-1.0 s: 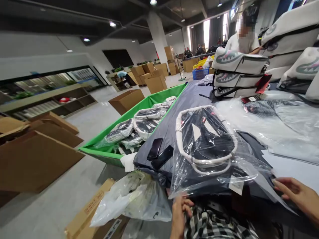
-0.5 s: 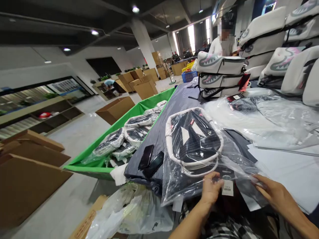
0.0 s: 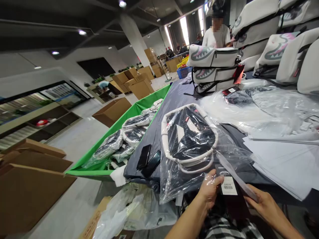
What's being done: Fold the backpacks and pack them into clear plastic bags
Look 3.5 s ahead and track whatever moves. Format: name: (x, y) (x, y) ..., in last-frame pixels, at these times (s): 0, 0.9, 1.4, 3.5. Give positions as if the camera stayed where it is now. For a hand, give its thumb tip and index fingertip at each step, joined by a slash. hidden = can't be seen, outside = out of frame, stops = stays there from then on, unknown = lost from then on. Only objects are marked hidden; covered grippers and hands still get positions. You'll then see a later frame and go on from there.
left hand: (227, 176)/(224, 173) (231, 182)/(229, 193) (238, 190)/(237, 194) (167, 203)/(169, 208)
right hand: (240, 195)/(236, 190) (241, 188)/(243, 186) (257, 211)/(250, 202) unknown

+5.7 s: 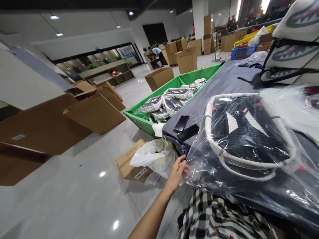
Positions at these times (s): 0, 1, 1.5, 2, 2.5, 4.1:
black and white backpack in clear plastic bag: (247, 136) (251, 142) (249, 141) (251, 141) (249, 141) (245, 136)
left hand: (189, 162)/(187, 158) (187, 166)/(193, 165) (221, 164)/(213, 148) (234, 169)/(230, 170) (235, 159)/(229, 165) (236, 157)/(227, 164)

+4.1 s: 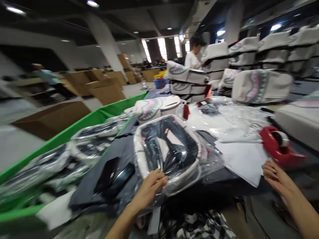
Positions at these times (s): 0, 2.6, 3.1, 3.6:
left hand: (167, 175)/(164, 187) (150, 178)/(152, 180) (152, 180)/(151, 181) (152, 177)/(154, 179)

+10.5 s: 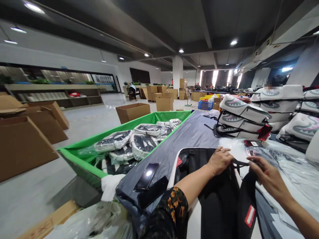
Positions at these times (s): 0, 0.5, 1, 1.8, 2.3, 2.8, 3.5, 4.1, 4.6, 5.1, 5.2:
white shark-print backpack with black back: (217, 199) (214, 212) (207, 201) (207, 213) (208, 204) (209, 193) (209, 207) (209, 197) (206, 198) (208, 206) (209, 201)
left hand: (230, 159)/(232, 160) outside (213, 224)/(210, 216) (194, 182)/(193, 172) (212, 174)/(204, 162) (213, 177)/(208, 163) (202, 168)/(203, 166) (209, 203)/(210, 192) (207, 204)/(206, 182) (216, 193)/(209, 176) (220, 193)/(214, 175)
right hand: (247, 161)/(246, 159) (232, 150)/(226, 150) (207, 154)/(209, 149) (216, 181)/(214, 173) (208, 161)/(211, 161) (221, 160)/(216, 154) (206, 185)/(205, 176) (207, 192)/(204, 190) (206, 237)/outside (219, 181)/(213, 178) (223, 171)/(219, 171)

